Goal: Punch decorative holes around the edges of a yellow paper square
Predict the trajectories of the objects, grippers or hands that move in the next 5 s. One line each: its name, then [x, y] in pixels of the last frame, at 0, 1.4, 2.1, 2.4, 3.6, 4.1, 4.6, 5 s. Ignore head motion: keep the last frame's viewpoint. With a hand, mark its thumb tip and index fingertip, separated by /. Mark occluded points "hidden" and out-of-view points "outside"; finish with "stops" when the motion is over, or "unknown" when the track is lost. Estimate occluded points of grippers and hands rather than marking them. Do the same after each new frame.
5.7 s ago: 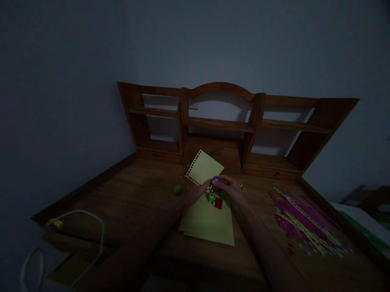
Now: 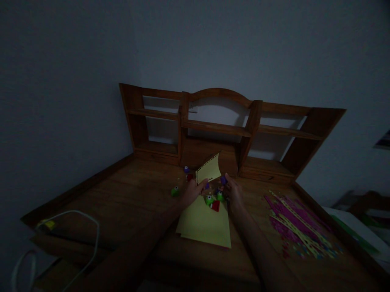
yellow paper square: [208, 170] [202, 167] stops
purple craft punch: [224, 180] [222, 179] [221, 181] [223, 182] [218, 186] [218, 181] [217, 190] [217, 190]
left hand: [207, 179]/[204, 189] [205, 177]/[204, 187] [203, 175]/[202, 184] stops
right hand: [227, 176]/[223, 180] [227, 174]/[224, 177] [225, 175]/[220, 177] [224, 175]/[217, 179] [220, 178]/[216, 184] [217, 183]/[219, 179] [209, 192]/[209, 187] [210, 192]/[210, 188]

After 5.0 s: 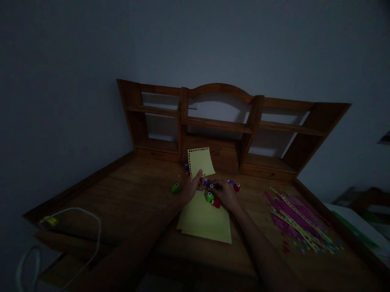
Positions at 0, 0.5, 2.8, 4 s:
purple craft punch: [218, 187] [230, 184] [227, 184] [229, 195]
purple craft punch: [230, 183] hidden hidden [228, 173]
right hand: [211, 189]/[210, 185] [231, 182]/[229, 176] [229, 187]/[226, 181] [226, 174]/[228, 172]

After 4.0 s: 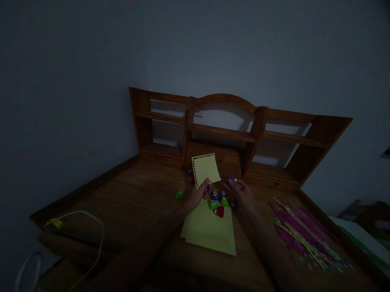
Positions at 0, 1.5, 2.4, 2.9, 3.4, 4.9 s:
purple craft punch: [233, 182] [221, 192] [223, 194] [223, 193] hidden [223, 195]
right hand: [231, 183]/[232, 180] [220, 194]/[221, 190] [224, 189]/[222, 190] [225, 188]/[222, 190] unknown

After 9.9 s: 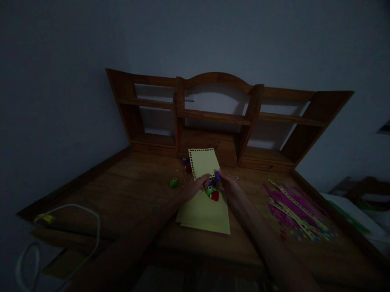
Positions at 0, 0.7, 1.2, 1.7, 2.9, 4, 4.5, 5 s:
purple craft punch: [218, 176] [217, 176] [219, 178] [215, 177] [228, 178] [228, 177] [237, 175] [235, 175]
right hand: [219, 172]/[218, 179] [218, 173]/[217, 178] [219, 175]/[219, 177] [218, 173]/[216, 179] [228, 175]/[225, 176] [218, 176]/[218, 173] [228, 172]/[230, 173] [225, 170]/[224, 175]

